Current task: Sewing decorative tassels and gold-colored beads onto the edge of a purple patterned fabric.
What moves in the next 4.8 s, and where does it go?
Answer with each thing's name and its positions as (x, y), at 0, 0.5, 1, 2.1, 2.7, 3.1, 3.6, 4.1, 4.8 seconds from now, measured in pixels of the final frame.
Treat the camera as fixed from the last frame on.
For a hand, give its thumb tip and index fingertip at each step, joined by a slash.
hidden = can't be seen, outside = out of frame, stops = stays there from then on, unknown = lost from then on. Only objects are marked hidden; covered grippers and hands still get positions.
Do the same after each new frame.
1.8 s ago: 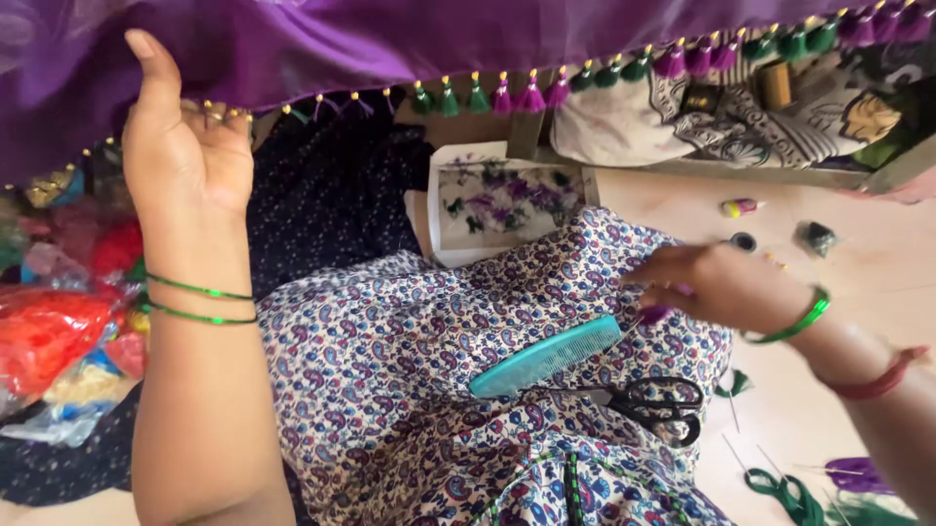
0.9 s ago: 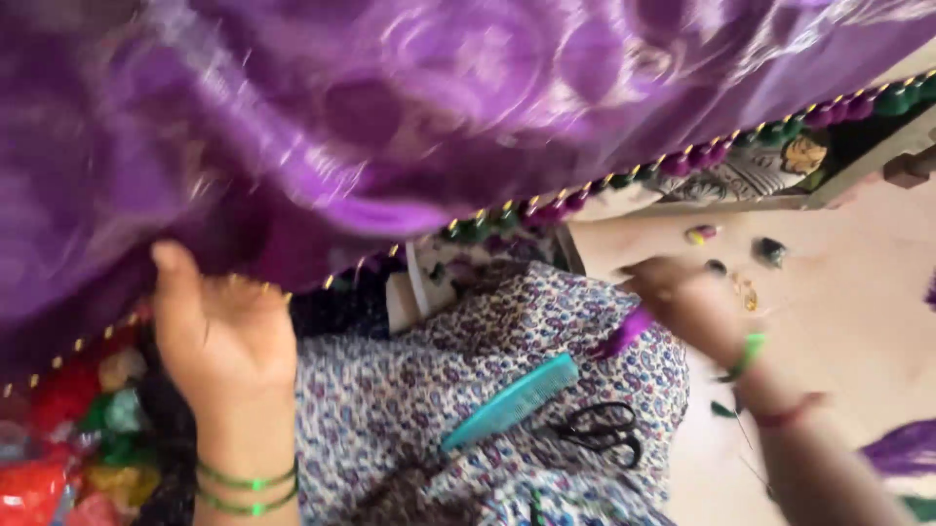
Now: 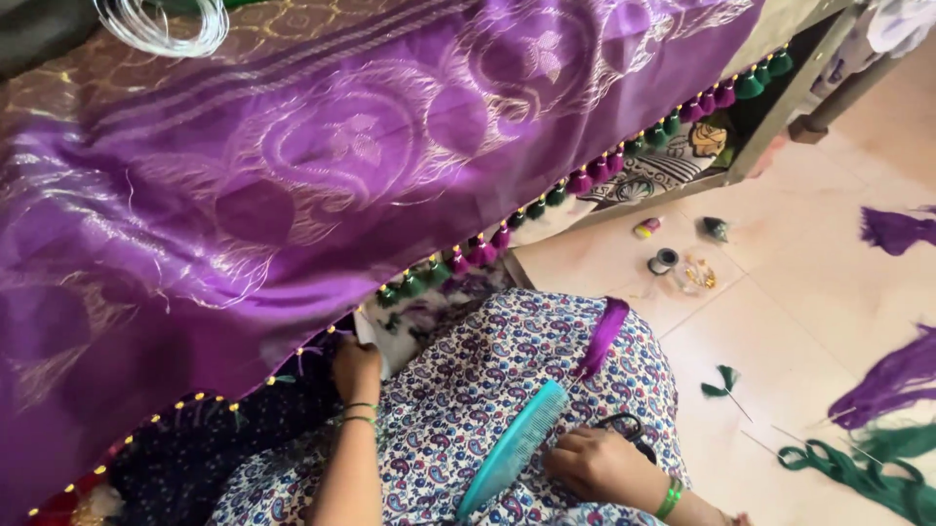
purple patterned fabric with tassels: (329, 197) (329, 197) (329, 197) (329, 197) (329, 197) (329, 197) (329, 197) (301, 221) (326, 221)
purple silk thread bundle on a needle: (604, 338) (604, 338) (604, 338) (609, 334) (539, 352) (541, 345) (508, 354) (562, 332) (523, 361)
white tray with thread scraps: (427, 310) (410, 355) (414, 344) (409, 357) (405, 348) (406, 347) (304, 434) stops
left hand: (369, 344)/(363, 346) (485, 380)/(477, 386) (484, 397)/(478, 403) (451, 394)/(448, 388) (512, 329)/(530, 331) (513, 325)/(535, 327) (516, 383)/(511, 381) (366, 347)/(358, 322) (393, 328)/(389, 316)
right hand: (554, 478)/(547, 461) (512, 482)/(507, 469) (556, 495)/(544, 477) (598, 398)/(573, 389) (531, 412)/(522, 403) (539, 401)/(535, 391) (538, 318)/(535, 318) (550, 294)/(550, 287) (526, 323)/(521, 312)

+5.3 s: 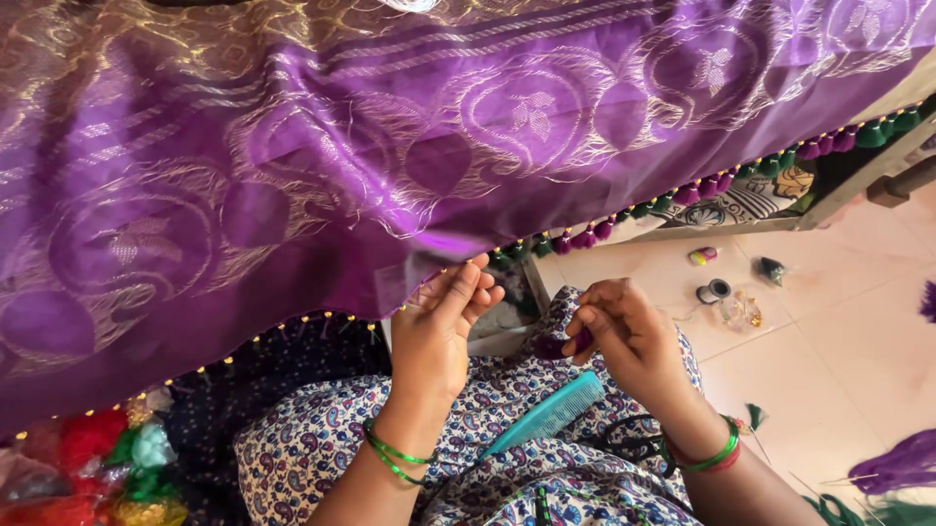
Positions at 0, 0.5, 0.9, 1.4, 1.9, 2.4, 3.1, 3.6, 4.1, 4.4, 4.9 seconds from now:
purple patterned fabric with tassels: (431, 161) (414, 179) (398, 191) (399, 198) (394, 199) (406, 183) (427, 185) (430, 178) (429, 181) (422, 182) (401, 203)
purple silk thread bundle on a needle: (567, 343) (526, 344) (507, 325) (507, 322) hidden hidden (504, 347) (508, 343) (523, 355) (505, 348) (574, 239)
left hand: (468, 271)/(478, 262) (484, 300)/(488, 300) (489, 319)/(491, 310) (490, 324)/(489, 317) (491, 324)/(490, 320) (496, 324)/(496, 313) (512, 307)/(531, 304) (516, 297)/(532, 292) (517, 298)/(543, 306) (498, 283)/(524, 290) (501, 308)/(520, 319)
right hand: (588, 314)/(585, 302) (536, 320)/(532, 305) (536, 304)/(507, 287) (530, 304)/(508, 288) (531, 300)/(507, 287) (530, 320)/(494, 309) (561, 304)/(563, 299) (552, 309)/(538, 323) (573, 282)/(581, 293) (545, 311)/(536, 328) (738, 131)/(752, 140)

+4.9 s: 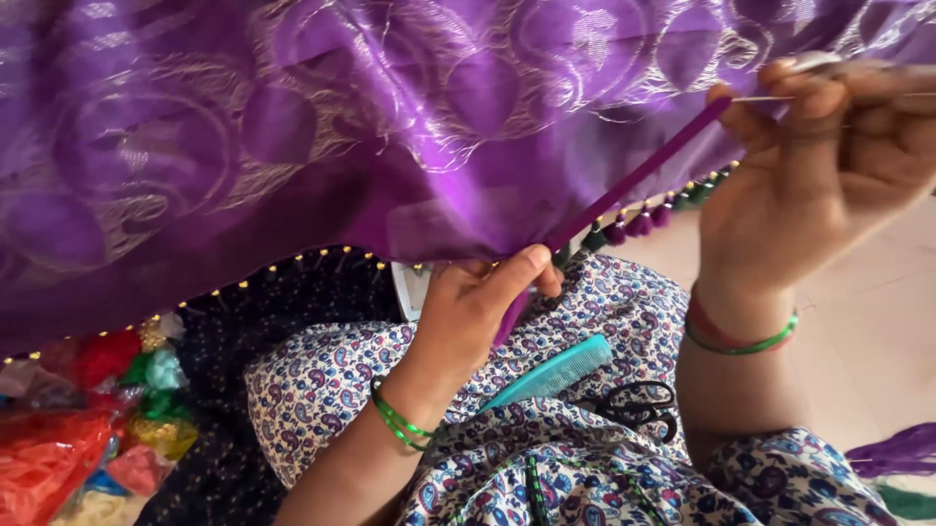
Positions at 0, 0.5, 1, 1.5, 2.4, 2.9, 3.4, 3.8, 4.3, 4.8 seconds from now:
purple patterned fabric with tassels: (446, 124) (439, 127) (442, 124) (452, 118) (453, 121) (457, 123) (455, 119) stops
purple silk thread bundle on a needle: (622, 187) (647, 186) (633, 260) (520, 272) (551, 293) (516, 306) (522, 273) (538, 265) (521, 287) (521, 254)
left hand: (532, 255)/(550, 269) (528, 257)/(543, 264) (522, 271)/(531, 254) (517, 260)/(537, 264) (511, 249)/(516, 243) (505, 261)/(517, 251) (516, 268)/(530, 265) (526, 249)/(538, 248) (513, 261)/(511, 247) (528, 259)/(529, 250)
right hand: (828, 77)/(842, 88) (888, 90)/(832, 96) (912, 230)/(873, 214) (578, 329)/(538, 337) (603, 269)/(564, 301) (520, 326)/(521, 354) (536, 245)/(523, 246) (541, 263)/(528, 277) (532, 244)/(522, 256) (574, 230)/(549, 229)

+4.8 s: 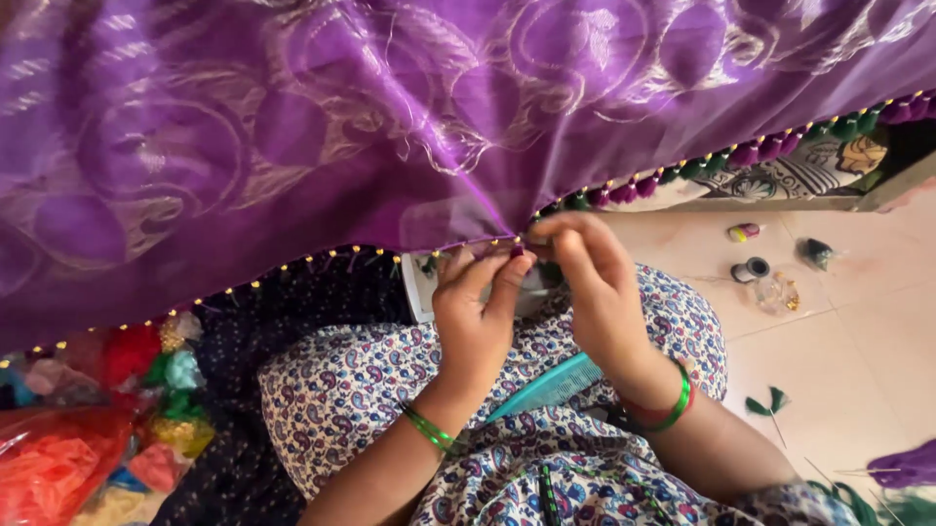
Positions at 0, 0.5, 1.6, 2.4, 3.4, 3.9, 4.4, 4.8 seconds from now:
purple patterned fabric with tassels: (453, 120) (440, 122) (436, 127) (461, 113) (448, 115) (446, 127) (462, 129) (467, 111)
purple silk thread bundle on a needle: (518, 256) (521, 283) (500, 283) (517, 270) (523, 306) (526, 268) (515, 276) (525, 286)
thin gold thread strand: hidden hidden hidden hidden hidden (603, 111) (518, 171) (512, 177)
left hand: (524, 261)/(526, 252) (515, 242)/(521, 242) (495, 260)/(515, 264) (508, 255)/(524, 254) (516, 257)/(531, 252) (519, 254)/(526, 245) (512, 253)/(519, 248) (531, 254)/(542, 254)
right hand: (570, 231)/(545, 230) (530, 256)/(509, 274) (497, 329)/(494, 351) (516, 275)/(513, 268) (533, 275)/(523, 272) (629, 23)/(647, 51) (603, 8)/(606, 27) (569, 292)/(554, 283)

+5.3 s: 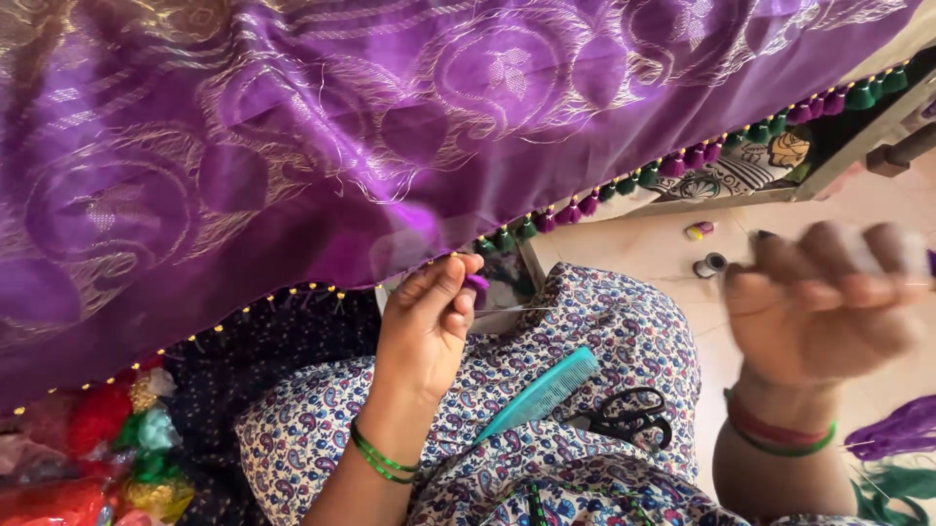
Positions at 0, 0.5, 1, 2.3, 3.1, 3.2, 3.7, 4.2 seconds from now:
purple patterned fabric with tassels: (409, 146) (414, 145) (387, 159) (390, 159) (411, 141) (406, 146) (403, 144) (382, 150)
purple silk thread bundle on a needle: (477, 285) (505, 317) (499, 292) (489, 284) (469, 323) (470, 333) (449, 315) (428, 298)
thin gold thread strand: (534, 307) (517, 327) (492, 330) (476, 322) (491, 273) (478, 270) (430, 277) (444, 275)
left hand: (451, 269)/(460, 263) (490, 280)/(505, 283) (479, 275)/(495, 272) (466, 260)/(485, 258) (478, 290)/(479, 286) (477, 294)/(474, 284) (442, 285)/(449, 272) (448, 278)/(440, 270)
right hand: (889, 323)/(878, 315) (549, 356)/(531, 331) (515, 343)/(504, 305) (496, 347)/(503, 333) (512, 279)/(510, 267) (493, 267)/(486, 255) (432, 275)/(410, 260) (428, 264)/(411, 247)

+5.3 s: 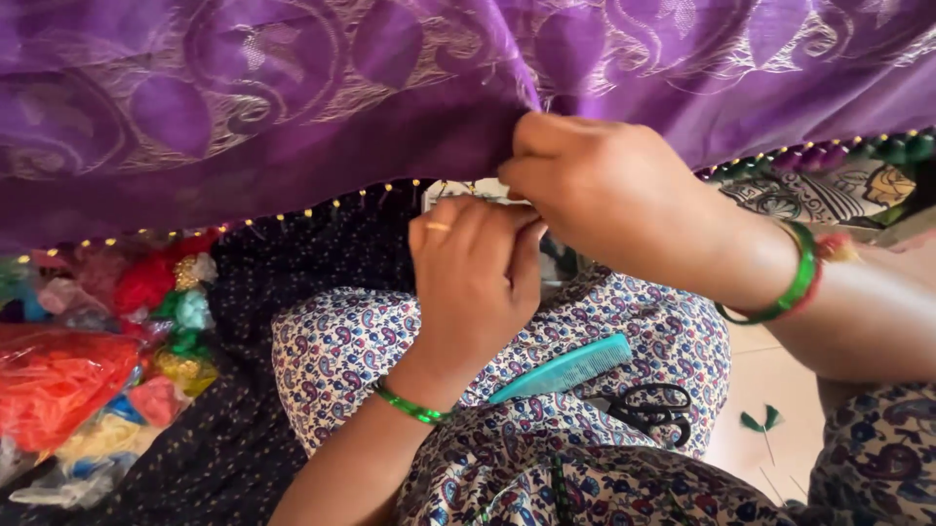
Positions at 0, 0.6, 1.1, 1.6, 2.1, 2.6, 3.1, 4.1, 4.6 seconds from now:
purple patterned fabric with tassels: (475, 85) (489, 84) (482, 71) (501, 84) (498, 88) (519, 81) (514, 85) (505, 85) (506, 91)
purple silk thread bundle on a needle: hidden (509, 264) (524, 259) (538, 254) (547, 254) (537, 228) (533, 240) (543, 232) (556, 242)
thin gold thread strand: hidden (541, 237) (546, 228) (550, 220) (540, 222) (535, 239) (559, 249) (551, 235) (562, 223)
left hand: (532, 226)/(529, 215) (523, 234)/(519, 215) (517, 219)/(515, 209) (545, 233)/(534, 223) (542, 233)/(532, 225) (551, 247)/(539, 244) (556, 255)/(557, 242) (542, 251)/(543, 246) (568, 269)/(566, 258)
right hand: (530, 200)/(515, 180) (599, 258)/(565, 241) (524, 203)/(503, 187) (569, 215)/(556, 208) (554, 223)/(550, 218) (553, 225)/(553, 218) (596, 271)/(579, 255) (571, 242)/(566, 223) (591, 201)/(593, 195)

